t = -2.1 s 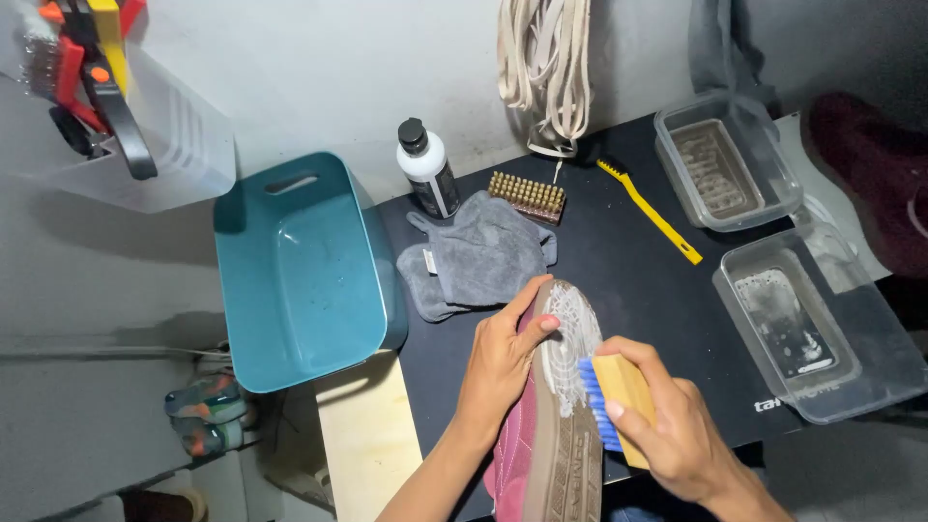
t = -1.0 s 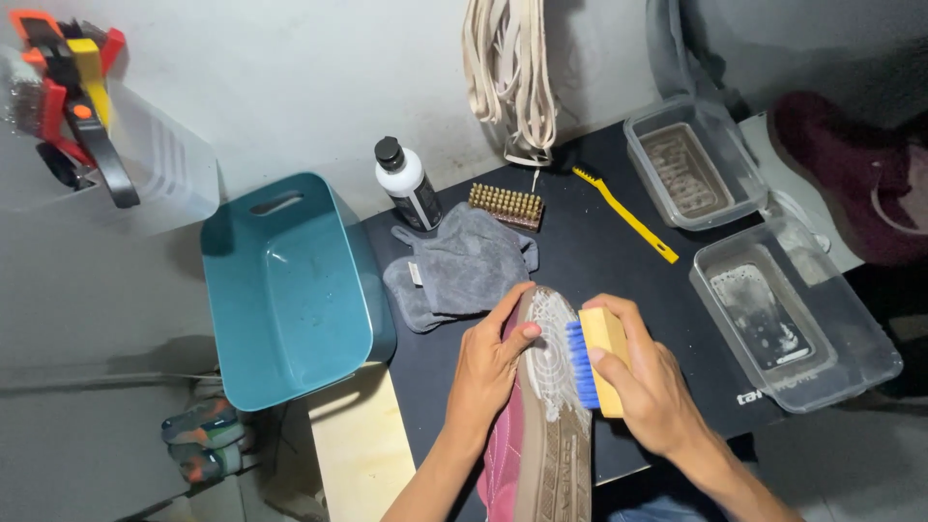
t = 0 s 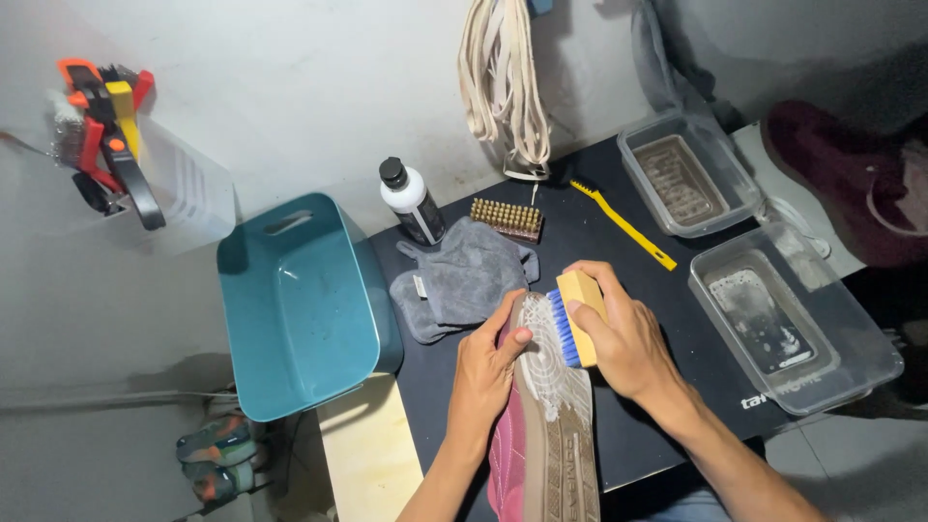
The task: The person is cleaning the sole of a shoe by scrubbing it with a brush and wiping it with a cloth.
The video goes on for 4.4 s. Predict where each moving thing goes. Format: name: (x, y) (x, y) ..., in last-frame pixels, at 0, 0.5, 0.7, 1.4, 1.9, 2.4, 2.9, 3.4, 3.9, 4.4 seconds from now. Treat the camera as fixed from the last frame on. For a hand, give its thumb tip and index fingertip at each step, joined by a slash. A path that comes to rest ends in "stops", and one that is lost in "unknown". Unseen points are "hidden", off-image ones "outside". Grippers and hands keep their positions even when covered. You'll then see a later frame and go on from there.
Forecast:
wooden brush with blue bristles: (579, 319) (583, 325) (592, 358) (605, 397) (594, 366) (563, 321) (577, 327) (725, 148) (685, 170) (682, 171)
left hand: (535, 325)/(526, 292) (528, 327)/(538, 294) (528, 324)/(534, 295) (531, 327)/(532, 295) (532, 325)/(536, 298) (533, 329)/(545, 305) (536, 334)/(537, 298) stops
right hand: (574, 310)/(566, 273) (580, 316)/(566, 287) (589, 349)/(576, 317) (597, 387)/(585, 352) (589, 356)/(576, 324) (564, 312)/(550, 282) (575, 317)/(567, 287) (713, 151)/(750, 91) (682, 187)/(695, 137) (680, 190)/(705, 149)

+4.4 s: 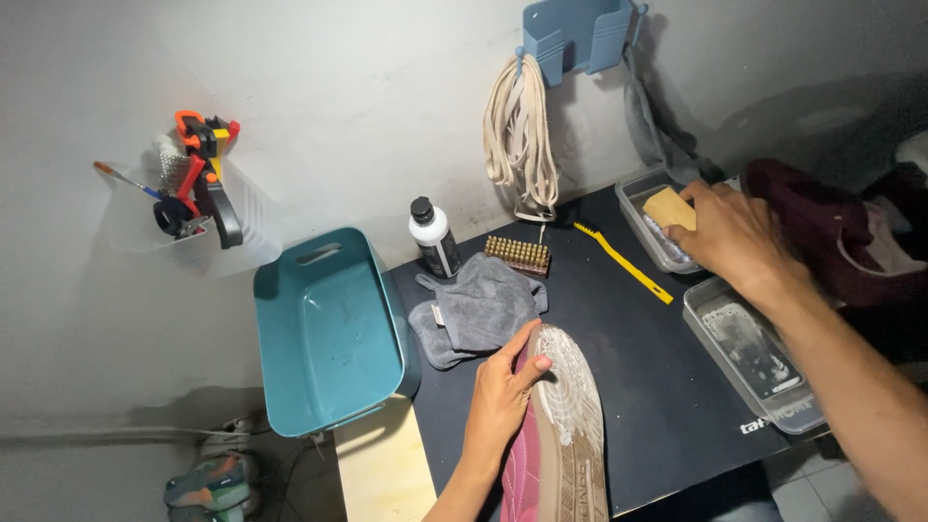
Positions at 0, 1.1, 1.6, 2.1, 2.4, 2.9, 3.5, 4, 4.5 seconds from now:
wooden brush with blue bristles: (670, 213) (667, 212) (697, 204) (733, 194) (625, 348) (610, 415) (581, 359) (587, 369) (600, 417)
left hand: (548, 351)/(541, 320) (547, 350)/(541, 321) (546, 353)/(541, 321) (543, 350)/(540, 321) (537, 342)/(539, 311) (536, 333)/(548, 320) (547, 341)/(539, 313) stops
right hand: (669, 229)/(689, 195) (660, 231)/(684, 191) (691, 224)/(700, 183) (720, 212)/(768, 174) (628, 351)/(627, 281) (609, 416)/(602, 361) (572, 351)/(567, 319) (579, 357)/(580, 331) (584, 411)/(582, 375)

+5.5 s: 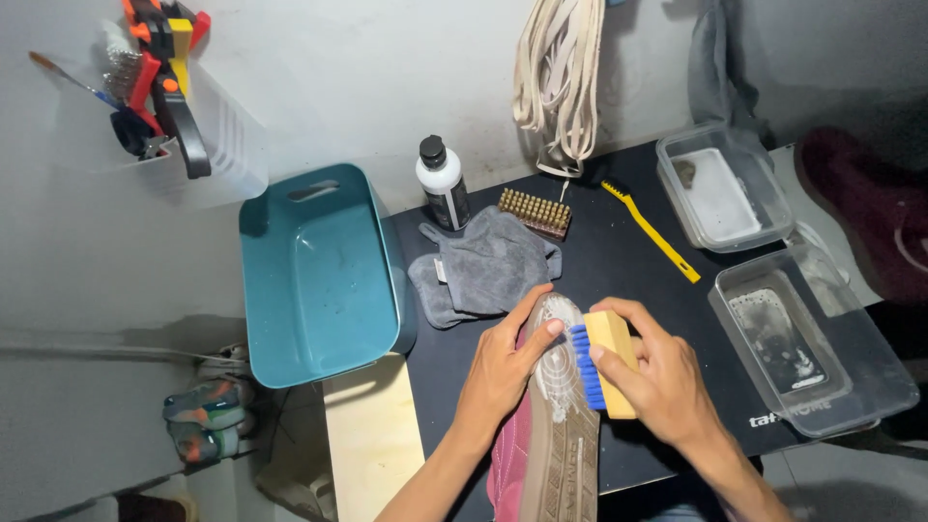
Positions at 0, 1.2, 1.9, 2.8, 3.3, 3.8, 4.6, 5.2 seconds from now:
wooden brush with blue bristles: (606, 364) (595, 326) (587, 342) (591, 322) (613, 396) (590, 333) (608, 397) (593, 360)
left hand: (560, 319)/(557, 291) (558, 327)/(552, 293) (547, 320)/(558, 295) (546, 318)/(546, 285) (542, 313)/(545, 283) (552, 319)/(561, 297) (559, 330)/(560, 295) (552, 341)/(557, 295)
right hand: (596, 354)/(594, 322) (586, 310)/(583, 281) (583, 325)/(575, 300) (585, 300)/(587, 281) (598, 391)/(598, 351) (579, 321)/(577, 292) (595, 386)/(595, 350) (580, 352)/(580, 319)

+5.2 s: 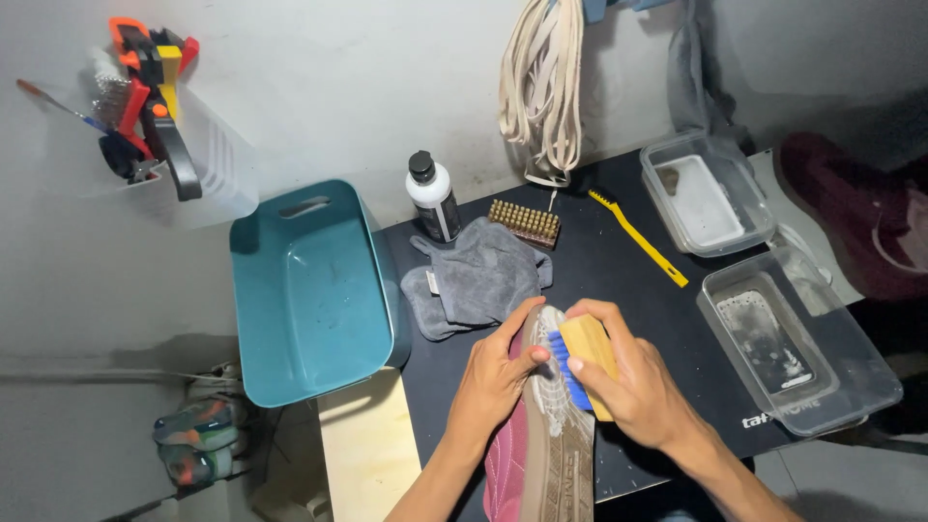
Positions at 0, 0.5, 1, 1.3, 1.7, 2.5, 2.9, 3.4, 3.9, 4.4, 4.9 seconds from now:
wooden brush with blue bristles: (586, 365) (582, 336) (586, 372) (577, 354) (577, 359) (567, 347) (589, 387) (554, 331) (606, 403) (554, 333) (600, 387)
left hand: (543, 347)/(548, 302) (543, 350)/(552, 306) (541, 356)/(553, 303) (544, 353)/(555, 308) (531, 370)/(552, 303) (551, 365)/(550, 298) (552, 360)/(549, 304) (541, 372)/(553, 320) (553, 363)/(550, 304) (534, 361)/(551, 326) (518, 312)/(549, 298)
right hand: (572, 358)/(572, 325) (575, 323)/(569, 297) (572, 366)/(566, 332) (565, 345)/(560, 312) (567, 355)/(559, 319) (560, 350)/(544, 310) (573, 391)/(569, 354) (543, 329)/(537, 293) (596, 417)/(586, 377) (542, 335)/(529, 299) (594, 387)/(574, 330)

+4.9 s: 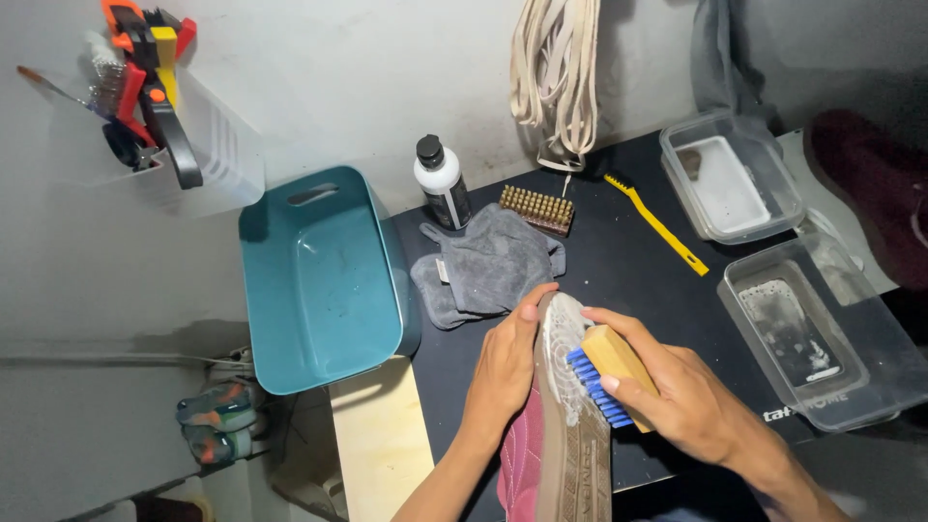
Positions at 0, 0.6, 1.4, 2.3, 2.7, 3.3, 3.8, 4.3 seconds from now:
wooden brush with blue bristles: (612, 377) (561, 339) (623, 350) (597, 344) (605, 340) (631, 419) (605, 343) (604, 342)
left hand: (527, 301)/(560, 286) (523, 324)/(557, 318) (531, 303)/(561, 297) (535, 301)/(565, 297) (536, 299)/(569, 299) (543, 309)/(573, 304) stops
right hand: (605, 377)/(585, 319) (553, 353)/(536, 307) (612, 354)/(598, 297) (586, 338)/(581, 301) (592, 332)/(589, 299) (617, 409)/(625, 367) (596, 334)/(597, 300) (593, 336)/(593, 301)

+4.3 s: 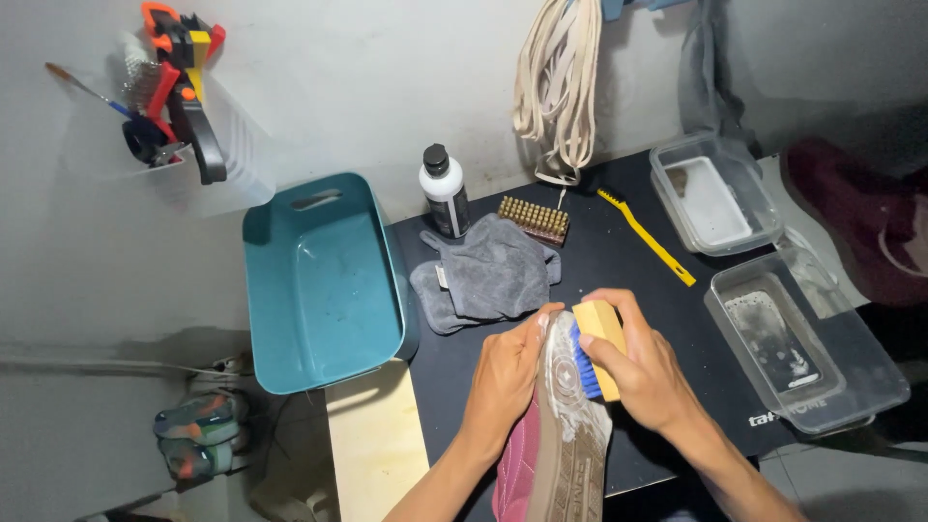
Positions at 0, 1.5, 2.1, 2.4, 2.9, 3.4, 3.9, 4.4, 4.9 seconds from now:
wooden brush with blue bristles: (599, 349) (564, 327) (585, 321) (609, 398) (616, 391) (608, 353) (610, 353) (631, 438) (598, 337)
left hand: (541, 317)/(571, 316) (536, 321)/(532, 360) (539, 316)/(572, 320) (537, 318)/(565, 316) (539, 317)/(566, 319) (541, 316)/(569, 321) (540, 318)/(570, 316) (538, 319)/(566, 315) (535, 311)/(563, 312)
right hand: (589, 343)/(588, 310) (556, 316)/(566, 286) (582, 309)/(585, 286) (605, 388)/(606, 353) (614, 383)/(607, 348) (607, 345)/(599, 312) (607, 342)/(606, 315) (626, 427)/(627, 385) (594, 328)/(583, 292)

